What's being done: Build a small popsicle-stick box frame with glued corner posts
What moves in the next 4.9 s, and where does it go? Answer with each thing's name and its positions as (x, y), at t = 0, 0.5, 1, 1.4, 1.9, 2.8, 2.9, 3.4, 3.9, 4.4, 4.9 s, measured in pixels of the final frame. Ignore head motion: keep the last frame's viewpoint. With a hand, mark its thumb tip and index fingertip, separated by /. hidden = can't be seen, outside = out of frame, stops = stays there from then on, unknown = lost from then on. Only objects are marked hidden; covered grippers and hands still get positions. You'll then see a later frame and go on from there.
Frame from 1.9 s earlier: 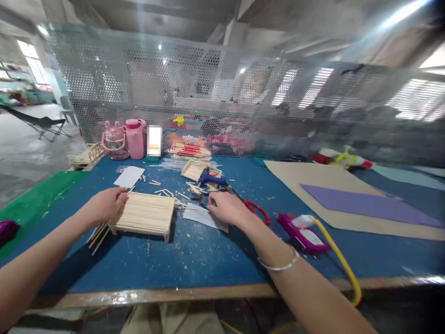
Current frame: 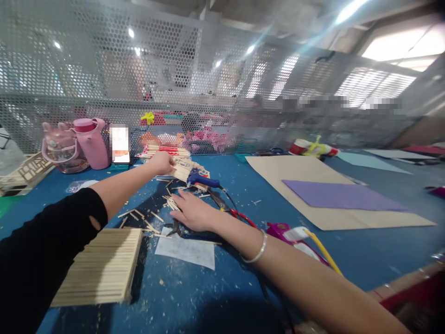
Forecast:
large wooden stick platform: (99, 265) (99, 265) (99, 265) (99, 265) (99, 265) (99, 265) (99, 265) (99, 265) (99, 265) (99, 265) (99, 246)
small wooden stick tray: (185, 170) (187, 169) (188, 168) (188, 168) (188, 170) (177, 179) (176, 180) (172, 184) (168, 185) stops
dark-handled pliers: (179, 230) (179, 230) (179, 230) (179, 230) hidden hidden hidden (183, 222) (189, 230) (182, 224) hidden
white paper strip: (186, 249) (186, 249) (186, 249) (186, 249) (186, 249) (186, 249) (173, 250) (179, 248) (177, 268) stops
bunch of short wooden sticks: (171, 202) (151, 213) (167, 208) (167, 208) (152, 216) (150, 217) (148, 217) (153, 213) (153, 213) (148, 217) hidden
left hand: (170, 169)/(173, 166) (173, 166)/(176, 164) (175, 166)/(177, 164) (179, 166)/(177, 161) (175, 168)/(177, 165) (163, 181)/(162, 181) (161, 185)/(161, 185) (156, 189)/(158, 183) (137, 191)/(139, 185) (128, 202)/(139, 193) (65, 285)/(103, 243)
right hand: (172, 211)/(173, 195) (149, 206)/(153, 191) (207, 194)/(204, 197) (205, 196)/(202, 193) (153, 196)/(155, 189) (151, 222)/(156, 209) (156, 231)/(159, 212) (188, 236)/(191, 235) (199, 241)/(199, 240) (186, 229)/(185, 230) (113, 210)/(112, 198)

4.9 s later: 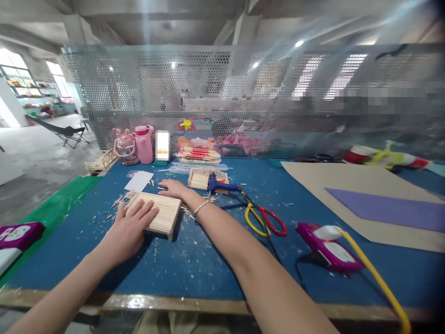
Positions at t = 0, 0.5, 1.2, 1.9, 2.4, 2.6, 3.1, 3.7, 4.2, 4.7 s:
large wooden stick platform: (154, 212) (152, 203) (169, 186) (168, 190) stops
dark-handled pliers: hidden hidden (219, 217) (208, 212) (200, 209) (218, 217) (222, 211) hidden hidden (213, 205)
white paper strip: (213, 228) (213, 228) (213, 228) (213, 228) (213, 228) (213, 228) (213, 228) (213, 228) (213, 228) (202, 238)
bunch of short wooden sticks: hidden hidden (197, 205) (188, 219) (188, 219) (188, 219) (191, 217) (185, 220) (181, 220) (177, 222)
left hand: (137, 230)/(157, 211) (139, 212)/(144, 202) (162, 185)/(163, 185) (164, 197)/(169, 183) (171, 201)/(170, 176) (173, 205)/(181, 183) (205, 229)/(202, 232) (199, 249)/(196, 241) (188, 241)/(184, 239) (195, 252)/(198, 246)
right hand: (160, 193)/(158, 186) (182, 208)/(175, 210) (166, 232)/(162, 221) (212, 199)/(209, 201) (206, 210)/(201, 208) (234, 228)/(230, 226) (238, 222)/(233, 223) (199, 205)/(191, 200) (200, 215)/(191, 209) (208, 243)/(210, 231)

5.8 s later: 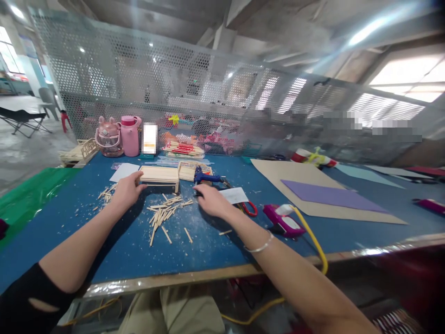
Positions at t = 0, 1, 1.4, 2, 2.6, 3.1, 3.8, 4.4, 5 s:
large wooden stick platform: (159, 176) (163, 182) (161, 182) (169, 187) stops
white paper strip: (233, 196) (233, 196) (233, 196) (233, 196) (233, 196) (233, 196) (209, 203) (184, 235) (184, 235)
bunch of short wooden sticks: (165, 213) (160, 216) (160, 218) (160, 218) (162, 226) (168, 221) (171, 222) (165, 213) (165, 213)
left hand: (145, 185)/(143, 173) (148, 195)/(147, 181) (146, 196)/(146, 178) (153, 202)/(152, 182) (148, 197)/(151, 181) (148, 204)/(151, 188) (183, 251)/(191, 240) (165, 200)/(166, 185) (149, 183)/(148, 177)
right hand: (201, 195)/(194, 187) (170, 222)/(169, 200) (198, 255)/(212, 230) (165, 230)/(177, 206) (153, 233)/(147, 218) (175, 207)/(169, 195) (209, 215)/(201, 203) (180, 221)/(174, 215) (186, 208)/(186, 212)

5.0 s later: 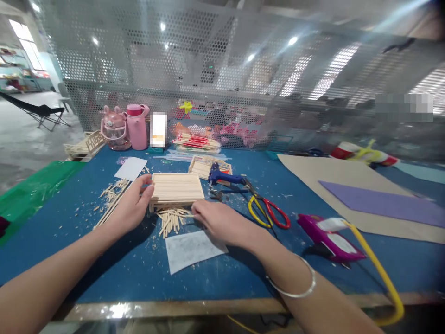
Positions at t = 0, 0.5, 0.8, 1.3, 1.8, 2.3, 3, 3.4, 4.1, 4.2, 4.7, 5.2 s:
short wooden stick: hidden (173, 165) (157, 168) stops
short wooden stick: hidden hidden hidden hidden hidden hidden hidden hidden (205, 162) (203, 162) (198, 169) (197, 169)
left hand: (153, 184)/(153, 176) (151, 173)/(150, 172) (157, 168)/(161, 172) (157, 172)/(158, 173) stops
right hand: (197, 215)/(197, 220) (172, 168)/(174, 171) (158, 163)/(158, 165) (156, 167)/(155, 173) (164, 143)/(161, 144) (169, 211)/(169, 214) (176, 212)/(172, 212) (180, 216)/(172, 216) (201, 161)/(202, 167) (199, 161)/(200, 168) (196, 169)/(193, 175) (197, 170)/(194, 176)

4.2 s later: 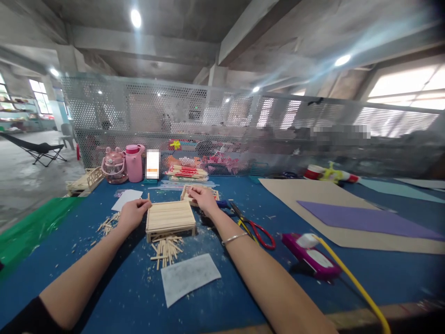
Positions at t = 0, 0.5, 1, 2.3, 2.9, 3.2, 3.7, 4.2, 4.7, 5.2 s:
short wooden stick: (149, 199) (148, 199) (150, 199) (148, 199) (157, 199) (166, 206) (165, 209) hidden hidden hidden
short wooden stick: (191, 191) (188, 198) (186, 197) (186, 199) (172, 201) (172, 201) (168, 211) (196, 206) (180, 223) (176, 221)
left hand: (150, 203)/(151, 204) (150, 202)/(149, 204) (150, 203)/(150, 204) (150, 203)/(150, 205) (163, 203)/(163, 208) (171, 211)/(169, 216) (173, 213)/(170, 219) (170, 233)/(173, 234) (179, 235)/(181, 235) (179, 231)/(180, 237)
right hand: (187, 191)/(189, 197) (185, 198)/(183, 203) (187, 199)/(184, 205) (186, 200)/(185, 206) (170, 204)/(168, 202) (170, 201)/(168, 204) (164, 206)/(164, 210) (192, 199)/(192, 204) (177, 215)/(178, 222) (173, 221)/(178, 227)

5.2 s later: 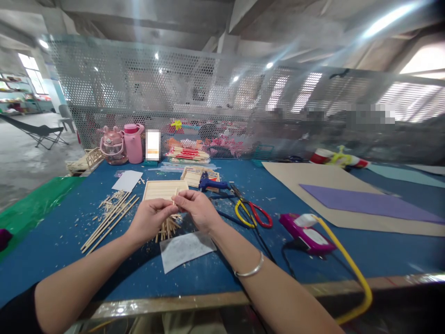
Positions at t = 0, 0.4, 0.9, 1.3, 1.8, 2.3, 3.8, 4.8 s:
short wooden stick: (175, 198) (182, 191) (176, 204) (179, 201) (173, 202) (169, 199) (170, 204) (188, 174)
short wooden stick: hidden hidden hidden hidden (170, 205) (167, 199) (167, 204) (150, 175)
left hand: (178, 207)/(179, 213) (149, 180)/(153, 188) (156, 195)/(154, 187) (165, 213)/(163, 217) (178, 210)/(173, 204) (176, 206)/(168, 190) (176, 210)/(175, 213) (154, 176)/(152, 173)
right hand: (172, 197)/(177, 204) (176, 193)/(182, 200) (172, 205)/(178, 211) (175, 199)/(179, 204) (170, 201)/(176, 208) (167, 212)/(168, 189) (170, 204)/(168, 206) (188, 174)/(186, 175)

